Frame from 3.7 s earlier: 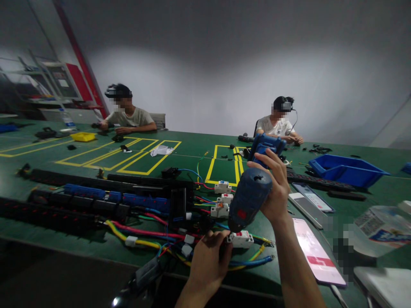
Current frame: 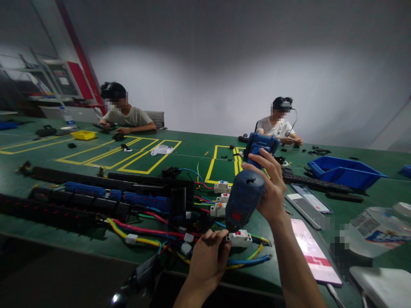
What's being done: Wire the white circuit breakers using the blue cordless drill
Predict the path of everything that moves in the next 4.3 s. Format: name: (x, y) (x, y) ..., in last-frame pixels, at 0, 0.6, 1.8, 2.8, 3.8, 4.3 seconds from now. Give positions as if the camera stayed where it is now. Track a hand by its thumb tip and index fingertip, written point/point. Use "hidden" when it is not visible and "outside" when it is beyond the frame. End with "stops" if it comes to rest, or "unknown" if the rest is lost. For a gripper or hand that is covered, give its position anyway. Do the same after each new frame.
blue cordless drill: (249, 187) (246, 187) (266, 192) (265, 193) (262, 191) (262, 190)
right hand: (247, 176)/(243, 164) (246, 179)/(243, 167) (267, 176)/(266, 176) (266, 178)/(263, 179) stops

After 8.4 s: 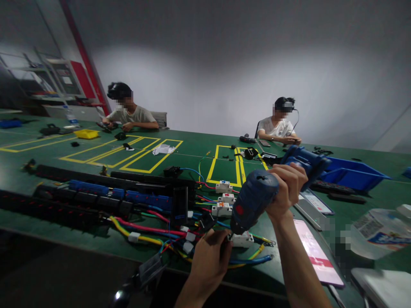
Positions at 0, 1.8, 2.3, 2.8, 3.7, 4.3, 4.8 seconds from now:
blue cordless drill: (263, 190) (271, 184) (280, 182) (286, 180) (273, 168) stops
short red wire: hidden hidden hidden hidden (275, 205) (275, 205) (271, 198)
right hand: (266, 176)/(265, 176) (278, 171)/(276, 166) unknown

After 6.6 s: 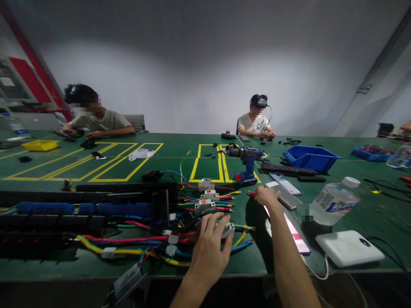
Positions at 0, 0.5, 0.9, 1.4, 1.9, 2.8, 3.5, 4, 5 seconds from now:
short red wire: (245, 195) (233, 197) (240, 215) (241, 220) (240, 220) (239, 220) (240, 227) (240, 228) (244, 234)
left hand: (227, 233)/(231, 217) (227, 232)/(232, 223) (228, 231)/(228, 225) (229, 233)/(228, 226) (229, 233)/(227, 225) (229, 232)/(227, 225) (229, 231)/(227, 225) (230, 232)/(227, 224) (228, 236)/(233, 224)

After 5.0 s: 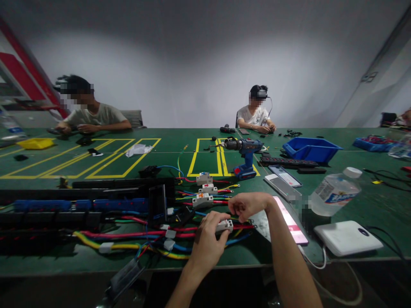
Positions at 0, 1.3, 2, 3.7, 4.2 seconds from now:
blue cordless drill: (247, 155) (247, 155) (248, 153) (307, 181) (287, 171)
right hand: (241, 227)/(233, 215) (241, 227)/(234, 211) (242, 156)/(256, 152) (277, 157)/(300, 151) (280, 164)/(293, 155)

